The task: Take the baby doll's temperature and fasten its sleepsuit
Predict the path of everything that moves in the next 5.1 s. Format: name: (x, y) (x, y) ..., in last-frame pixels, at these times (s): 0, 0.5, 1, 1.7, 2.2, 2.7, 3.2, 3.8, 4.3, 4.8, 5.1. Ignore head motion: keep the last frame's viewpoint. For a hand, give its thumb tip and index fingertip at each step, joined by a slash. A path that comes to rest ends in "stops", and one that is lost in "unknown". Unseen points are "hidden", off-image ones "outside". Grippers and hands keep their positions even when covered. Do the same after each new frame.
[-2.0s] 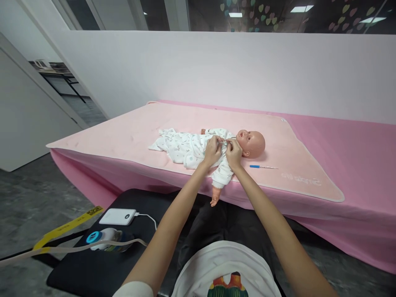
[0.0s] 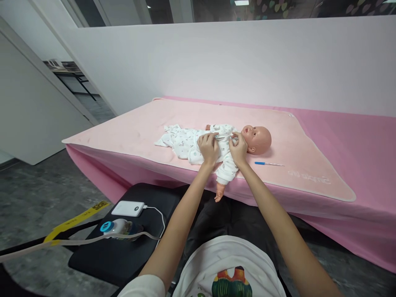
left hand: (214, 139)/(219, 135) (214, 140)/(220, 138) (213, 140)/(218, 135) (217, 143)/(222, 139) (215, 143)/(219, 141) (218, 142)/(220, 141) (217, 142)/(219, 143) (218, 142)/(219, 142) (217, 143)/(219, 138) (215, 145)/(221, 143) (219, 141)/(221, 141)
right hand: (232, 139)/(231, 134) (232, 140)/(229, 134) (220, 143)/(218, 142) (219, 141)/(219, 140) (221, 139)/(219, 141) (222, 139)/(219, 141) (221, 140)/(219, 141) (222, 140)/(219, 142) (217, 142)/(219, 136) unknown

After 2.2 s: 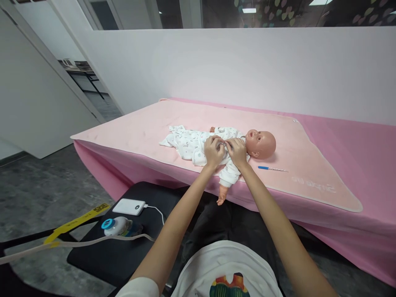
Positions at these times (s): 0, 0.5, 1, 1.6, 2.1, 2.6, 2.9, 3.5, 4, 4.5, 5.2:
left hand: (220, 145)/(223, 144) (222, 144)/(224, 143) (221, 145)/(223, 145) (222, 145)/(223, 144) (221, 146)/(224, 141) (219, 147)/(226, 146) (223, 144)/(225, 144) (214, 147)/(218, 142) (203, 146)/(207, 142) (200, 145)/(205, 143) (206, 148)/(207, 150)

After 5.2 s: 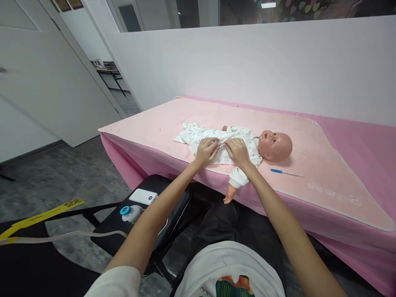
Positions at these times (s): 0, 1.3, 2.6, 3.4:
left hand: (218, 147)/(219, 148) (221, 147)/(222, 145) (209, 138)/(209, 141) (218, 144)/(216, 146)

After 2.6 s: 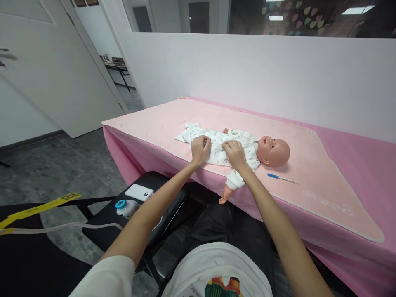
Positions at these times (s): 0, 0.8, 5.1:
left hand: (209, 139)/(210, 143) (218, 146)/(216, 148) outside
right hand: (227, 148)/(222, 148) (223, 150)/(223, 150) (288, 185)/(286, 185)

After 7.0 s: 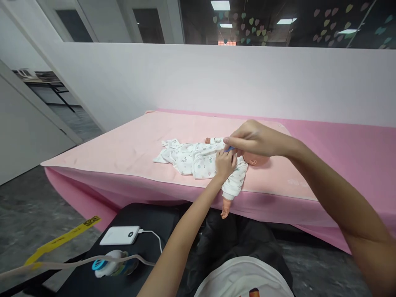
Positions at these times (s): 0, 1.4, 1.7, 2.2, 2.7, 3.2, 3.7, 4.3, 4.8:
blue-tipped thermometer: (241, 140) (232, 146) (260, 165) (257, 173) (259, 172) stops
right hand: (239, 121)/(242, 137) (245, 126)/(239, 134) (255, 158)/(258, 164) (255, 178)/(252, 173) (241, 156)/(232, 151) (238, 155)/(231, 148) (236, 153)/(230, 148) stops

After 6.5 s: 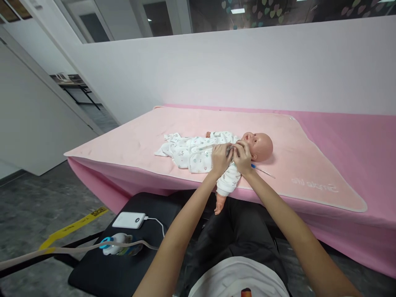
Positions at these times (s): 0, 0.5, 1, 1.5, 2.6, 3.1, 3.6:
left hand: (232, 148)/(232, 147) (232, 147)/(232, 145) (223, 150)/(225, 147) (219, 151)/(221, 151) (216, 148)/(219, 148) (220, 151)/(220, 145) (220, 147)/(220, 146)
right hand: (236, 148)/(231, 145) (236, 148)/(231, 146) (237, 148)/(232, 146) (234, 151)/(227, 146) (229, 151)/(225, 151) stops

